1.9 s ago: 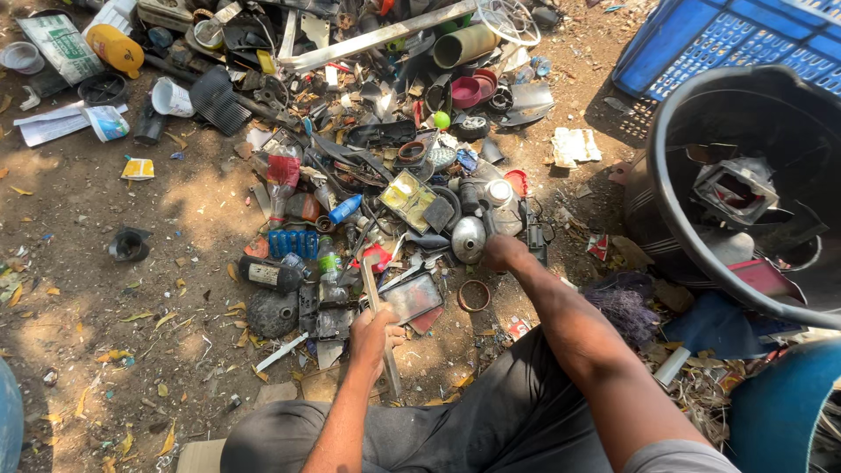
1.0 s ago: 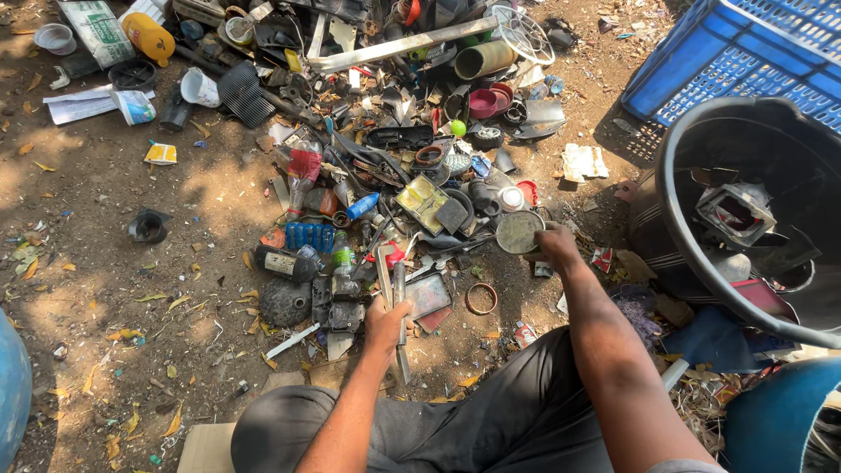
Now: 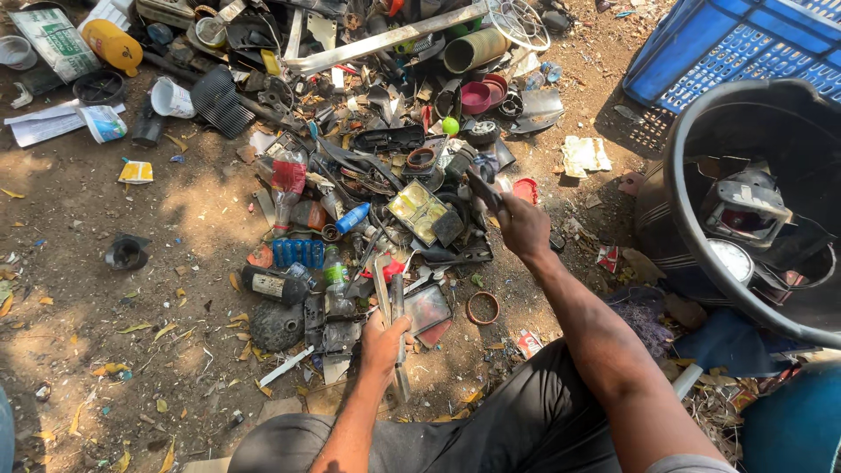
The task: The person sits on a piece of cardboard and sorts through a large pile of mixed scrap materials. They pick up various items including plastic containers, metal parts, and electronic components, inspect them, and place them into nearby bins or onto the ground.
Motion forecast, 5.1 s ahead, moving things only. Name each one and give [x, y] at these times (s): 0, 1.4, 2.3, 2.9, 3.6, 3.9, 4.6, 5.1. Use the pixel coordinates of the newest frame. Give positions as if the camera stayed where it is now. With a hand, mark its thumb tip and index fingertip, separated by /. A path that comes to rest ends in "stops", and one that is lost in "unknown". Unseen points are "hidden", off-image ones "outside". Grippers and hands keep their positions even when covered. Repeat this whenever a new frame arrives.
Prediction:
L-shaped grey strip: [386, 315] [369, 323] [408, 314] [423, 314] [475, 276] [357, 335] [295, 385] outside
dark cylindrical rod: [398, 305] [379, 314] [392, 336] [417, 323] [353, 292] hidden hidden hidden
flat grey plastic cover: [484, 193] [473, 337] hidden hidden hidden hidden hidden hidden
brown ring: [482, 307] [482, 307] [482, 307] [482, 307] [410, 314] [378, 317] [244, 386] outside
left hand: [407, 317]/[403, 314] [390, 318]/[381, 310] [387, 328]/[404, 301] [399, 315]/[414, 305] [388, 305]/[356, 286] [373, 310]/[371, 300] [284, 389]/[264, 364] outside/[21, 470]
right hand: [507, 209]/[504, 206] [500, 332]/[492, 323] [426, 342]/[415, 335] [414, 339]/[411, 334] [461, 305]/[465, 302] [393, 364]/[381, 337] [396, 342]/[397, 327] [394, 347]/[397, 331]

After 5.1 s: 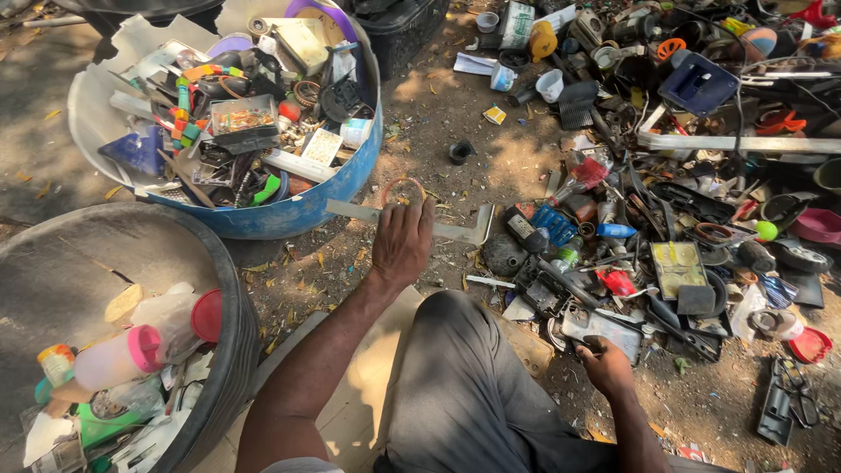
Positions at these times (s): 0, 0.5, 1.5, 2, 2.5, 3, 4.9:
L-shaped grey strip: [414, 223] [200, 92] hidden hidden hidden hidden hidden
dark cylindrical rod: hidden hidden [565, 283] [561, 278] [567, 288] [562, 282] [592, 284]
brown ring: [403, 194] [206, 84] hidden hidden hidden hidden hidden
grey rectangular phone case: [605, 331] [605, 331] [607, 338] [592, 316] [603, 355] hidden hidden
black plastic housing: [545, 292] [545, 292] hidden hidden [642, 334] hidden hidden
left hand: [425, 223]/[427, 196] [314, 88]/[295, 58] [543, 299]/[546, 295] [575, 327]/[573, 319] [569, 296]/[567, 281] [565, 312]/[560, 313] [545, 296]/[533, 272]
right hand: [578, 345]/[586, 337] [573, 345]/[582, 335] [638, 338]/[639, 332] [618, 329]/[611, 312] [666, 347]/[665, 331] outside/[812, 443] outside

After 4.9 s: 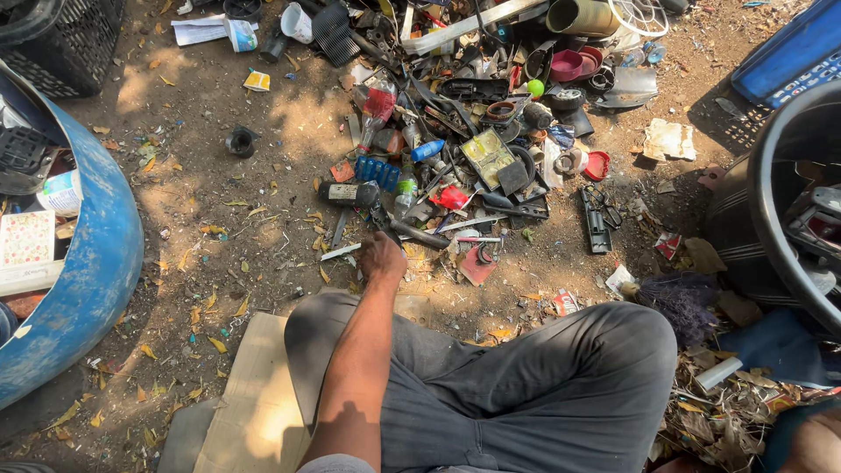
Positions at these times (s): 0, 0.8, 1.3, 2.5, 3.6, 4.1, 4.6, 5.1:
clear plastic sheet: hidden [405, 306] hidden [393, 307] [449, 274] hidden hidden hidden
wide beige plastic strip: hidden hidden hidden hidden hidden hidden [429, 246] [432, 264]
left hand: [399, 257]/[378, 241] [403, 250]/[391, 254] [406, 238]/[406, 242] [94, 436]/[38, 440] [443, 255]/[438, 246] [444, 199]/[445, 198] [390, 237]/[389, 229] [427, 250]/[425, 240]
right hand: outside [450, 262]/[451, 259] [447, 252]/[445, 250] [426, 299]/[432, 292] [481, 254]/[479, 255] [681, 265]/[682, 249] [449, 266]/[455, 244] [446, 290]/[444, 287]

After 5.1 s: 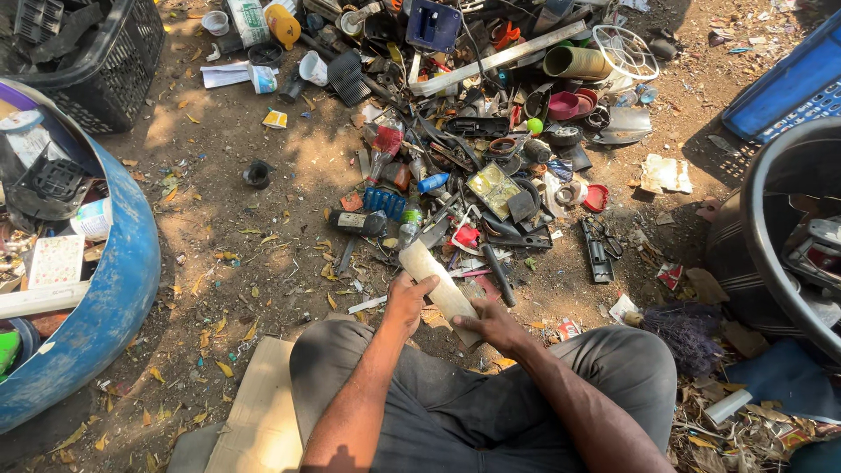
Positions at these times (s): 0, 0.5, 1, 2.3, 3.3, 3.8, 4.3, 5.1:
wide beige plastic strip: [440, 292] [446, 299] [487, 246] [485, 246] [477, 256] [376, 291] hidden hidden
clear bottle with green label: [410, 226] [410, 226] [413, 220] [456, 249] [429, 231] [370, 351] outside hidden
clear bottle with red label: [386, 142] [386, 142] [386, 142] [386, 142] [421, 194] [323, 322] outside hidden
left hand: [435, 278]/[432, 268] [406, 276]/[410, 275] [419, 232]/[399, 219] [457, 253]/[468, 253] [440, 239]/[423, 218] [386, 345]/[358, 316] outside [369, 235]/[370, 215]
right hand: [454, 317]/[452, 314] [468, 317]/[466, 311] [480, 275]/[485, 262] [470, 268]/[472, 248] [469, 274]/[471, 260] [397, 329]/[383, 305] outside/[130, 458] [479, 305]/[479, 270]

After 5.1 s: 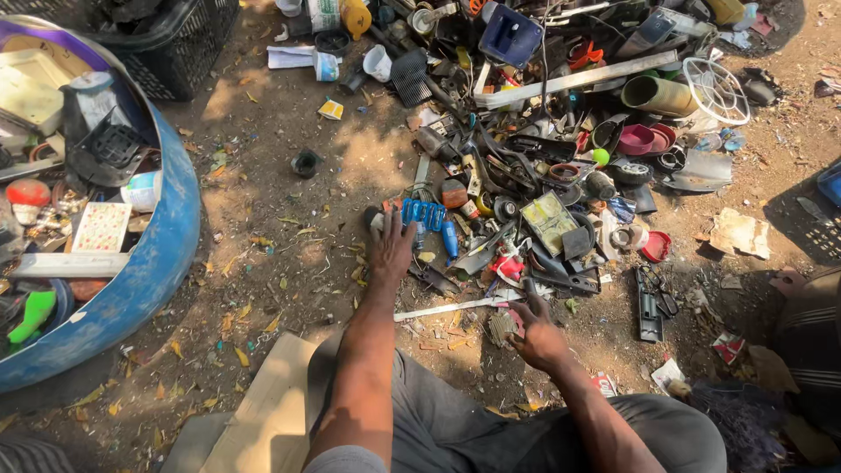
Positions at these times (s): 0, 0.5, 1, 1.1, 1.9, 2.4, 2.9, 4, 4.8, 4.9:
dark cylindrical rod: [533, 290] [533, 290] [533, 290] [533, 290] [533, 290] [533, 290] [533, 290] [532, 281] [592, 284] [600, 284]
black bottle with label: [374, 221] [511, 298] [508, 302] [510, 302] [511, 314] [498, 328] [520, 338] hidden hidden hidden
long thin white strip: [453, 307] [453, 307] [453, 307] [453, 307] [453, 307] [453, 307] [453, 307] [453, 307] [499, 290] [510, 288]
left hand: [405, 234]/[409, 213] [415, 245]/[402, 230] [418, 273]/[427, 254] [416, 274]/[424, 259] [485, 296]/[494, 300] [490, 286]/[516, 303] [501, 299]/[510, 302] [203, 246]/[184, 238] [451, 291]/[449, 287] [454, 285]/[452, 282]
right hand: [506, 329]/[513, 293] [498, 312]/[510, 293] [498, 310]/[512, 287] [498, 309]/[514, 285] [525, 297]/[512, 292] [519, 312]/[508, 310] [548, 317]/[558, 309] [536, 298]/[547, 300] [649, 301]/[668, 302] [642, 311]/[664, 304]

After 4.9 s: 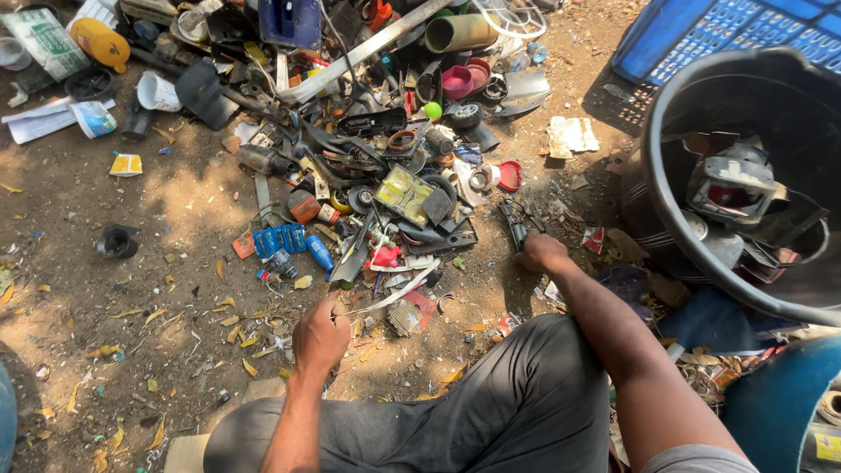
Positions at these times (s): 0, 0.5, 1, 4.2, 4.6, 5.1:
dark cylindrical rod: [480, 245] [510, 229] [514, 219] hidden hidden hidden
long thin white strip: [394, 294] [348, 295] [228, 226] hidden hidden hidden
pink and purple toothbrush: hidden hidden hidden [410, 300] [372, 316] [308, 299]
curved grey plastic piece: [350, 261] [350, 261] [350, 261] [350, 261] [350, 261] [359, 240]
left hand: [339, 318]/[336, 315] [282, 307]/[279, 312] [297, 294]/[309, 300] outside [384, 337]/[381, 331] [336, 316]/[335, 310]
right hand: [520, 255]/[537, 240] [522, 238]/[523, 229] [501, 256]/[506, 239] [431, 261]/[421, 268] [393, 303]/[387, 304] [364, 266]/[364, 253]

